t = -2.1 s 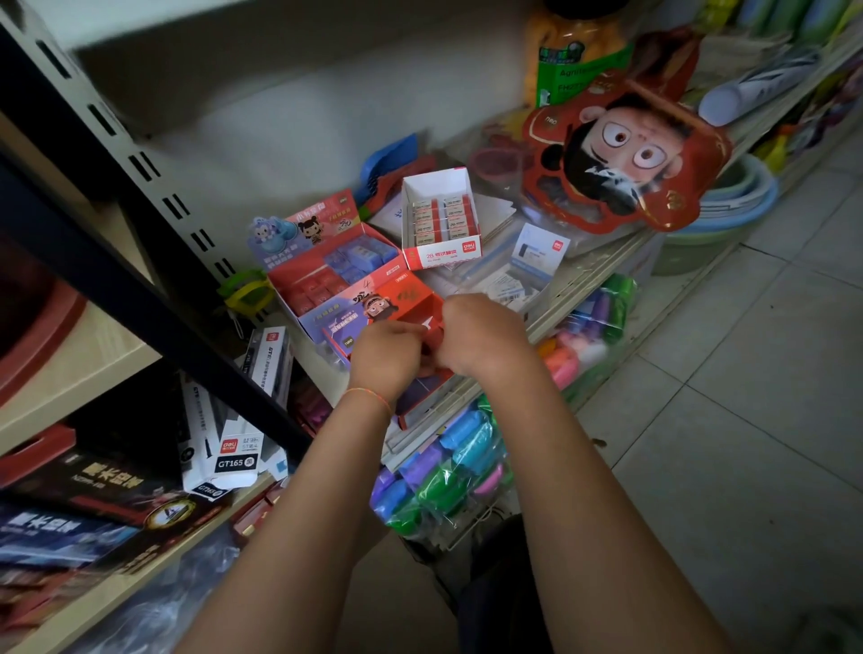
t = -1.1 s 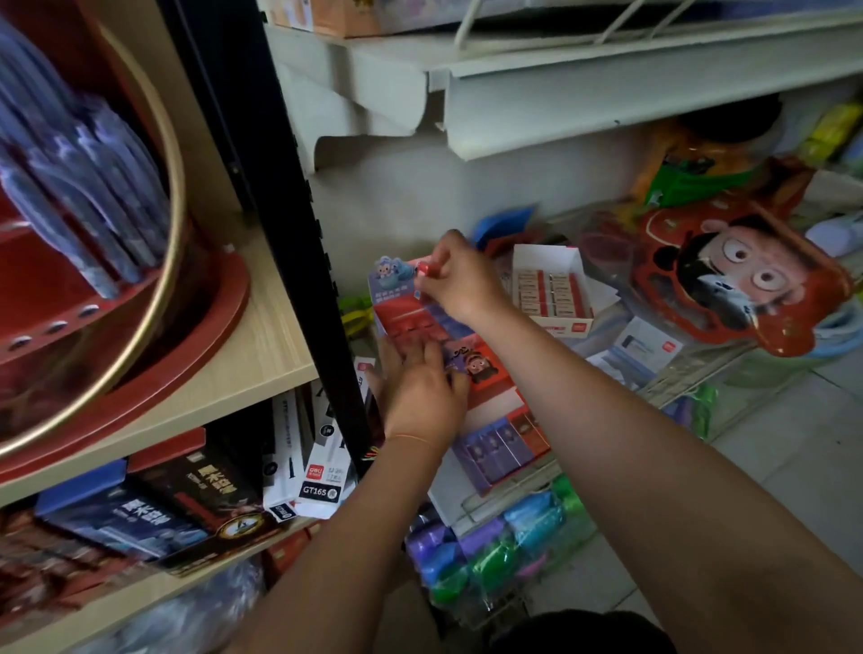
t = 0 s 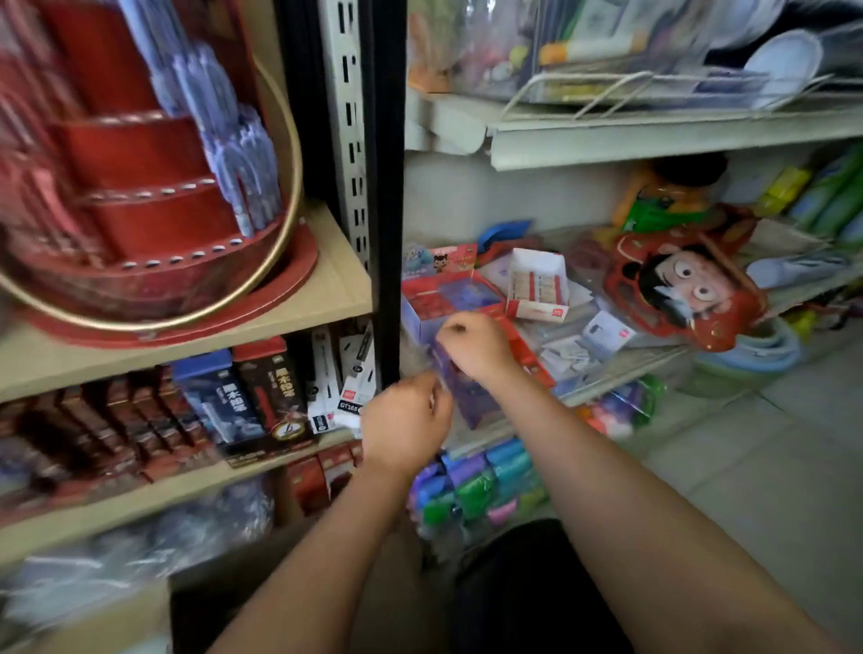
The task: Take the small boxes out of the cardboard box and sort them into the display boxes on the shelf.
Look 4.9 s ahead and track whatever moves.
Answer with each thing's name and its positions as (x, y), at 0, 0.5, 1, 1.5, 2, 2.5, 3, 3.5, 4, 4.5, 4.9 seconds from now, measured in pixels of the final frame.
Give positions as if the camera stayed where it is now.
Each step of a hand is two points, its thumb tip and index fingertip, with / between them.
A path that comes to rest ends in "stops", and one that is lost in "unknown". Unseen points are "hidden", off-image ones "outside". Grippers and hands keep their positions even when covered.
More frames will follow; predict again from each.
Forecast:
handful of small eraser boxes: hidden outside outside outside outside (288, 621) (286, 619) (287, 609) outside outside outside
large blue eraser box: hidden hidden (263, 614) (263, 614) (263, 614) (263, 614) (263, 614) (263, 614) (263, 614) (276, 627) (285, 636)
left hand: (439, 388)/(432, 397) (259, 612)/(262, 639) outside outside outside/(259, 652) (219, 603)/(251, 584) (223, 621)/(253, 602) (236, 601)/(258, 591) (252, 627)/(256, 624) (233, 650)/(239, 638) (234, 647)/(241, 637)
right hand: (449, 337)/(443, 347) (301, 590)/(296, 605) outside/(262, 628) outside/(263, 636) outside/(283, 628) (245, 634)/(236, 606) (249, 611)/(247, 605) (246, 638)/(249, 609) (283, 589)/(280, 585) (273, 630)/(256, 625) (287, 640)/(274, 616)

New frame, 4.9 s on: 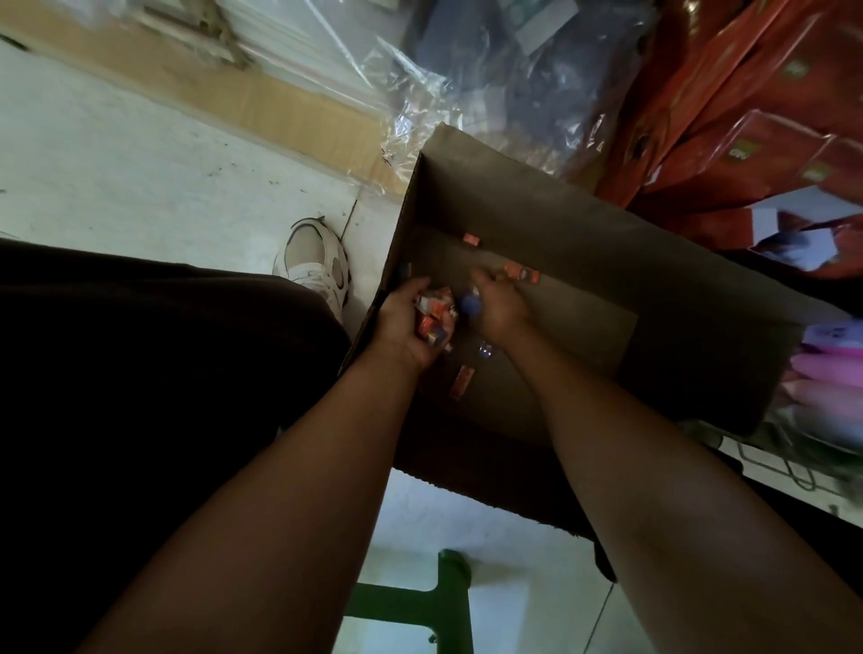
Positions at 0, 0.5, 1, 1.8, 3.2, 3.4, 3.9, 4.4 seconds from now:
handful of small eraser boxes: (434, 318) (618, 356) hidden hidden hidden hidden hidden hidden
large blue eraser box: (469, 305) (723, 323) hidden hidden hidden hidden hidden hidden
left hand: (436, 283)/(452, 284) (648, 215)/(739, 280) unknown
right hand: (469, 310)/(467, 272) (626, 349)/(659, 285) unknown

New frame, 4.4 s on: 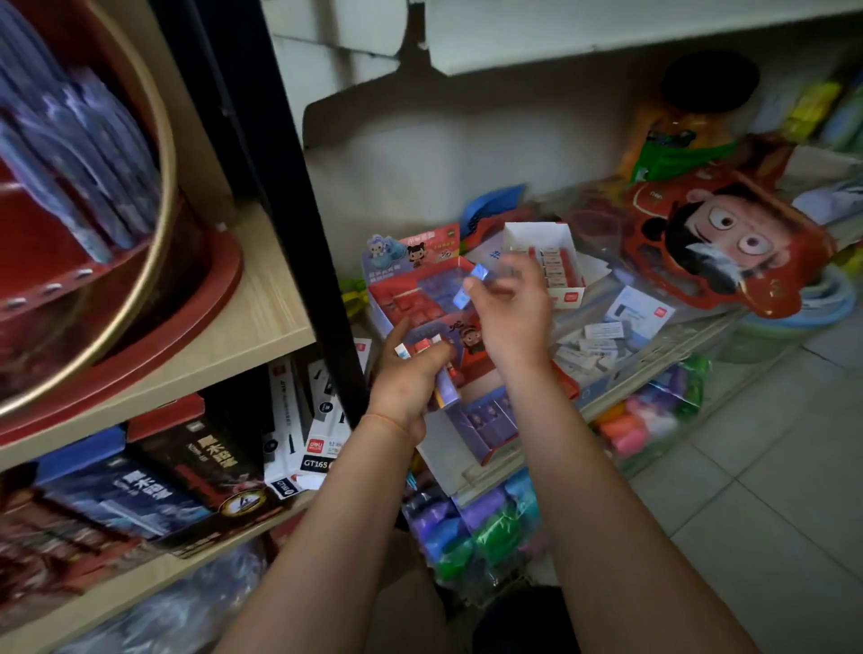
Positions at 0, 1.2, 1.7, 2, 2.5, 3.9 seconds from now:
handful of small eraser boxes: (434, 367) (431, 357) (444, 362) (445, 392) (439, 415) (487, 393)
small purple eraser box: (445, 388) (436, 334) (504, 308) (506, 378) (483, 417) hidden
left hand: (450, 344)/(412, 316) (419, 305)/(447, 316) (452, 335)/(450, 325) (450, 354)/(442, 345) (444, 379)/(441, 372) (501, 377)/(489, 365)
right hand: (471, 278)/(490, 263) (455, 339)/(448, 328) (511, 313)/(508, 298) (507, 351)/(519, 363) (486, 420)/(495, 421) (517, 386)/(503, 373)

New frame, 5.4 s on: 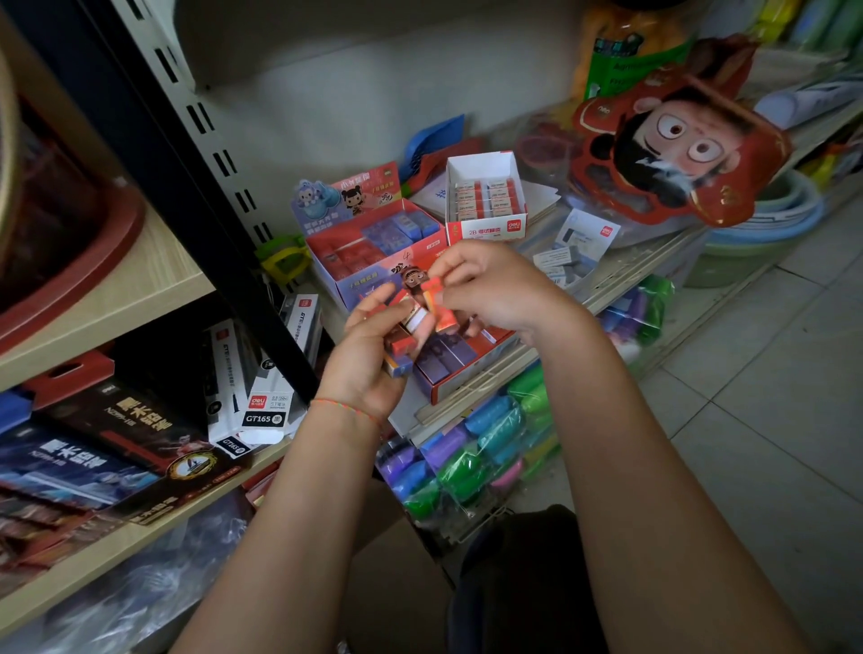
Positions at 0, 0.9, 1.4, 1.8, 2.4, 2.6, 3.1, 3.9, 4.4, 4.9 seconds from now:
handful of small eraser boxes: (405, 333) (398, 339) (397, 341) (398, 339) (395, 322) (394, 321) (412, 316) (414, 317) hidden hidden
small orange-red eraser box: (438, 305) (464, 308) (453, 306) (474, 301) hidden hidden hidden hidden hidden hidden
small orange-red eraser box: hidden (390, 341) (390, 341) (391, 341) (389, 313) (385, 313) (479, 245) hidden hidden hidden
small purple eraser box: (399, 364) (386, 368) (388, 368) (387, 368) (394, 337) (397, 337) (399, 337) (403, 338) (418, 327) (406, 326)
white eraser with red edges: (413, 316) (407, 319) (406, 320) (407, 318) (400, 294) (400, 295) (412, 313) (430, 296) hidden hidden
left hand: (412, 306)/(402, 284) (400, 308)/(397, 292) (400, 309)/(396, 293) (401, 309)/(397, 292) (369, 283)/(398, 276) (374, 282)/(400, 272) (408, 281)/(409, 284) (394, 280)/(415, 277) (390, 268)/(422, 262) (355, 283)/(404, 262)
right hand: (438, 299)/(431, 283) (456, 324)/(457, 309) (457, 309)/(442, 300) (467, 314)/(452, 303) (391, 310)/(412, 315) (393, 318)/(415, 326) (488, 249)/(477, 230) (443, 259)/(435, 266) (410, 297)/(435, 305) (392, 299)/(413, 297)

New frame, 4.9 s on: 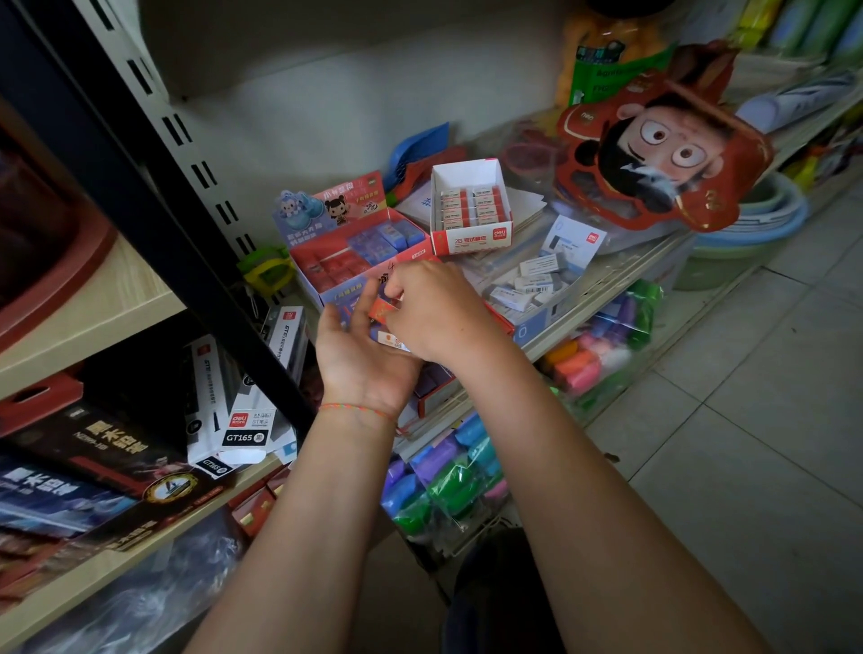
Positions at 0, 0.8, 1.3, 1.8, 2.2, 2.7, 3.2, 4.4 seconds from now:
small orange-red eraser box: (383, 310) (475, 236) (468, 275) hidden hidden hidden hidden hidden
small purple eraser box: (391, 338) (380, 331) (383, 336) (384, 332) (414, 290) (422, 316) (420, 354) hidden
white eraser with red edges: hidden (394, 288) (398, 294) (391, 289) (366, 313) hidden hidden (474, 219)
left hand: (337, 296)/(388, 273) (320, 288)/(366, 267) (328, 293)/(376, 275) (330, 282)/(377, 262) (353, 288)/(359, 274) (403, 299)/(397, 320) (405, 350)/(389, 344) (414, 257)/(420, 240)
right hand: (376, 311)/(397, 309) (464, 236)/(466, 223) (464, 280)/(457, 261) (386, 322)/(402, 318) (413, 278)/(445, 300) (415, 305)/(425, 305) (440, 347)/(436, 350) (473, 232)/(476, 218)

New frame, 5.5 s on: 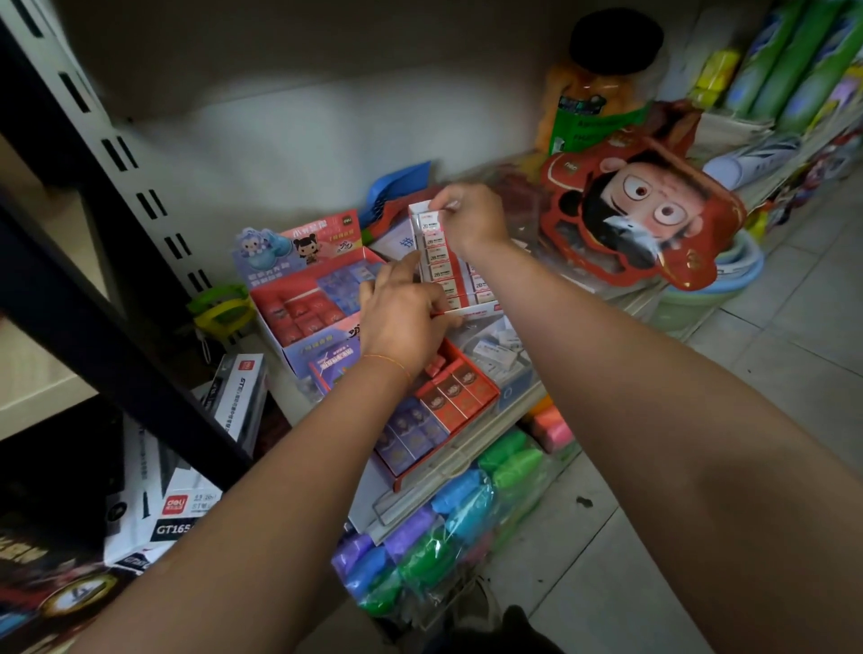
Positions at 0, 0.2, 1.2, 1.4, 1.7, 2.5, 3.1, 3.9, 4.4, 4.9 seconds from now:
left hand: (456, 313)/(444, 311) (457, 312)/(443, 312) outside outside outside outside outside outside outside outside
right hand: (451, 214)/(431, 209) (449, 226)/(430, 210) (219, 591)/(206, 627) outside outside outside outside outside outside outside

